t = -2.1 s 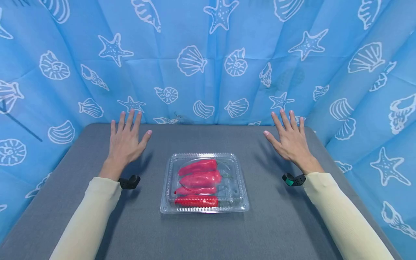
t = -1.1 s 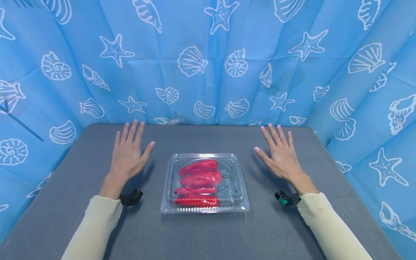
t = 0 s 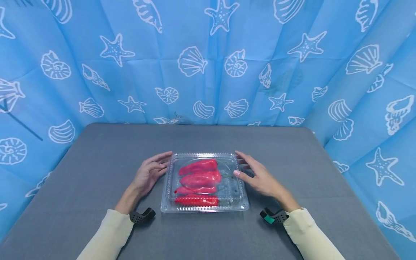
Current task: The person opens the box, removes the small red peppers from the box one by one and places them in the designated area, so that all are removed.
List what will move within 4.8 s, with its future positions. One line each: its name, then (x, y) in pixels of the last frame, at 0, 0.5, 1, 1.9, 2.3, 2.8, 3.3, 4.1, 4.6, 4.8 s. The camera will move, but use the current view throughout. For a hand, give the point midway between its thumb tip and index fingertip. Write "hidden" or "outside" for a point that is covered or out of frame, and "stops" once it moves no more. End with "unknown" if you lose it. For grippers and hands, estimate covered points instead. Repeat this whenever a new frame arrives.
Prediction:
clear plastic clamshell box: (205, 182) (205, 182) (204, 182) (202, 180) (201, 179) (202, 177) (203, 175) (206, 170) stops
left hand: (171, 159) (173, 161) (174, 161) (175, 161) (175, 160) (176, 158) (182, 160) (189, 169) (191, 174) (191, 173)
right hand: (240, 162) (238, 164) (238, 164) (238, 159) (234, 174) (232, 181) (232, 179) (235, 173) stops

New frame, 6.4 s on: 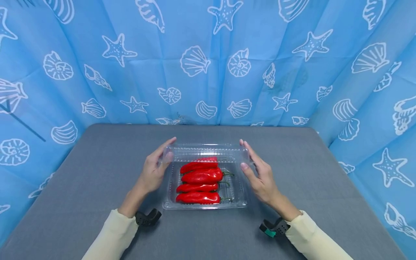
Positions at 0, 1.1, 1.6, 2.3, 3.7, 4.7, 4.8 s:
small red pepper: (203, 176) (203, 176) (203, 176) (203, 176) (198, 181) (237, 139) (244, 136)
right hand: (246, 154) (238, 152) (237, 154) (236, 155) (209, 183) (246, 144) (252, 141)

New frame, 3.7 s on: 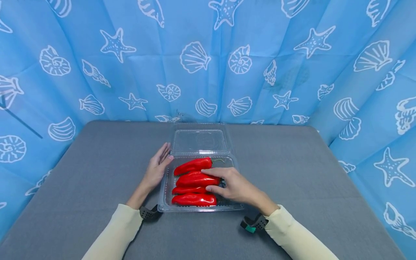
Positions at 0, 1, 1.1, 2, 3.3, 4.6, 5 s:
small red pepper: (198, 180) (238, 138) (244, 135) (251, 146) stops
right hand: (208, 181) (246, 142) (253, 139) (257, 148) (254, 148) (247, 142) (219, 164)

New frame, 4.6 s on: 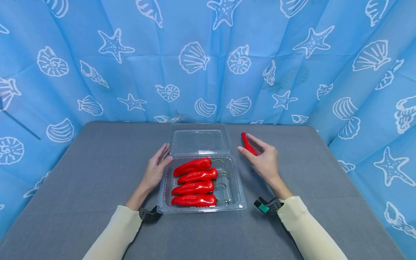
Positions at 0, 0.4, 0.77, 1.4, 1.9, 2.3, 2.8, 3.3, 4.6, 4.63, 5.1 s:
small red pepper: (195, 200) (195, 200) (195, 200) (195, 199) (195, 201) (195, 194) (214, 161) (247, 138) (264, 144) stops
right hand: (247, 142) (219, 164) (203, 188) (198, 201) (199, 202) (200, 195) (220, 164) (251, 139) (269, 145) stops

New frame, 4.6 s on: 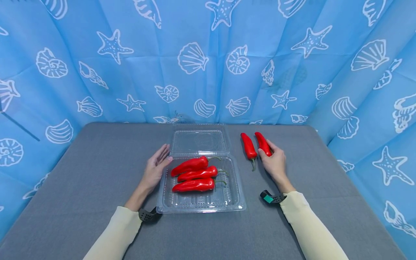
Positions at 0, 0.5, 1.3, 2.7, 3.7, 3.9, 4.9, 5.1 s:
right hand: (268, 145) (267, 144) (268, 143) (218, 161) (199, 195) stops

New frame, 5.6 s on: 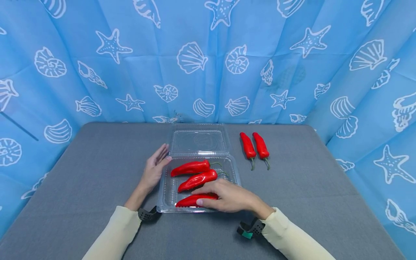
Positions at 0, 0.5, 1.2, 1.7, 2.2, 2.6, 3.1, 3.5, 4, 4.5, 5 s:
small red pepper: (196, 200) (198, 193) (218, 159) (244, 139) (268, 133) (275, 139) stops
right hand: (198, 200) (201, 194) (221, 161) (246, 140) (271, 131) (279, 137) (279, 142) (280, 141) (278, 141) (279, 139) (275, 134)

